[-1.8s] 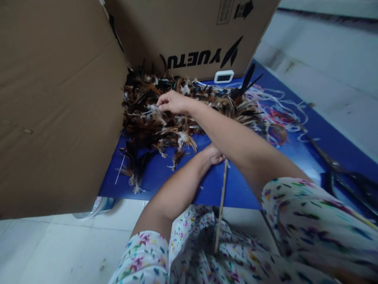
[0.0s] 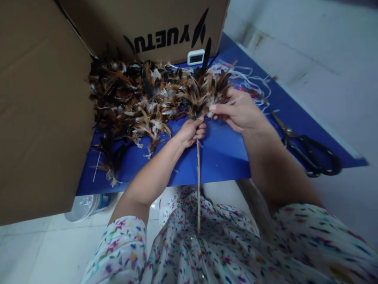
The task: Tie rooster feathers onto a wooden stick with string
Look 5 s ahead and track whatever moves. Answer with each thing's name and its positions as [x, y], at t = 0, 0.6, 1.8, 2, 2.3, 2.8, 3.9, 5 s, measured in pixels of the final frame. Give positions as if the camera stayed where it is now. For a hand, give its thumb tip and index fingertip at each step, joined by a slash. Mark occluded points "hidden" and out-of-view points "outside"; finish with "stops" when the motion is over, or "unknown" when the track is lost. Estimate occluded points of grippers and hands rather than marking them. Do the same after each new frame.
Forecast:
small tuft of brown feathers: [217, 93] [226, 93] [221, 101] [217, 101] [216, 101] hidden hidden hidden
left hand: [205, 118]/[203, 122] [207, 118]/[200, 124] [213, 122]/[210, 126] [211, 124]/[211, 127] [214, 128]/[210, 128] [212, 124]/[212, 126] [207, 122]/[210, 123] [213, 120]/[207, 122]
right hand: [205, 110]/[212, 101] [209, 101]/[217, 101] [200, 111]/[211, 112] [198, 115]/[210, 117] [199, 117]/[209, 119] [201, 118]/[208, 120] [201, 114]/[210, 112] [195, 112]/[197, 112]

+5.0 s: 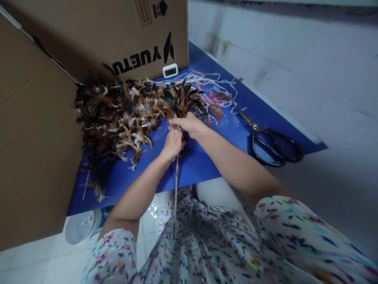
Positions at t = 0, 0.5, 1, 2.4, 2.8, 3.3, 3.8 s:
wooden stick with rooster feathers: [178, 144] [180, 138] [180, 141] [180, 140] [179, 139] [178, 139] [171, 139]
left hand: [185, 128]/[181, 130] [172, 120]/[186, 127] [178, 121]/[184, 129] [179, 124]/[189, 130] [179, 125]/[183, 133] [187, 131]/[181, 136] [180, 125]/[173, 132]
right hand: [169, 122]/[171, 122] [172, 116]/[172, 124] [170, 118]/[169, 126] [173, 116]/[174, 120] [170, 114]/[175, 123] [168, 113]/[175, 122] [174, 104]/[172, 120]

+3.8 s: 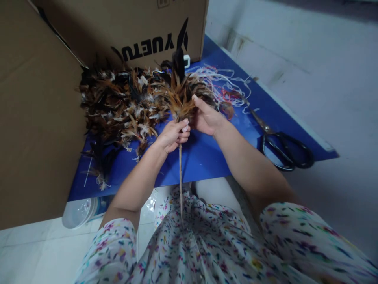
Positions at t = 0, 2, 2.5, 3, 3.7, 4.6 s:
wooden stick with rooster feathers: [180, 133] [189, 128] [191, 128] [189, 129] [190, 128] [192, 126]
left hand: [191, 119]/[184, 126] [200, 122]/[193, 128] [186, 116]/[196, 120] [188, 118]/[199, 124] [192, 116]/[193, 123] [187, 115]/[190, 118]
right hand: [188, 96]/[183, 113] [179, 109]/[173, 121] unknown

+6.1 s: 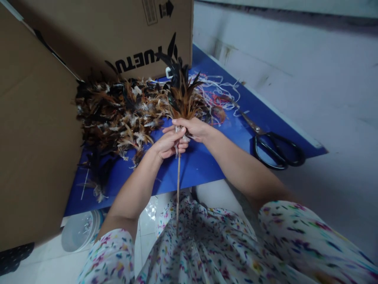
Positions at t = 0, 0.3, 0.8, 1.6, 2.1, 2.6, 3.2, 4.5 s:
wooden stick with rooster feathers: [180, 137] [181, 140] [180, 139] [180, 140] [172, 131] [174, 131] [173, 126] [168, 127]
left hand: [189, 127]/[183, 136] [190, 129]/[190, 136] [186, 127]/[183, 135] [186, 124]/[182, 134] [180, 117]/[174, 130] [182, 123]/[176, 132] [181, 117]/[172, 132] [174, 115]/[166, 129]
right hand: [171, 122]/[168, 131] [170, 123]/[166, 133] [171, 123]/[169, 130] [170, 122]/[167, 131] [177, 123]/[175, 121] [171, 120]/[172, 121] [193, 96]/[193, 96] [217, 90]/[218, 86]

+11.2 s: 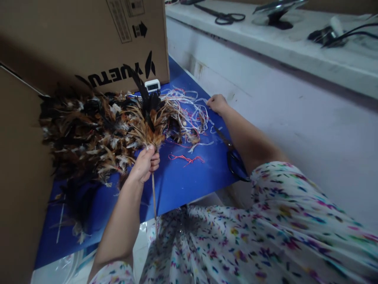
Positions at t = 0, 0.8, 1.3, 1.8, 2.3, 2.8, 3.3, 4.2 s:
short white string piece: hidden [212, 125] [212, 124] [223, 119] hidden hidden hidden hidden
right hand: [206, 103]/[206, 105] [212, 111]/[214, 108] [211, 118]/[213, 120] [216, 108]/[219, 109] [204, 121]/[203, 121] [204, 114]/[203, 116] [211, 112]/[210, 108] [198, 127]/[199, 127]

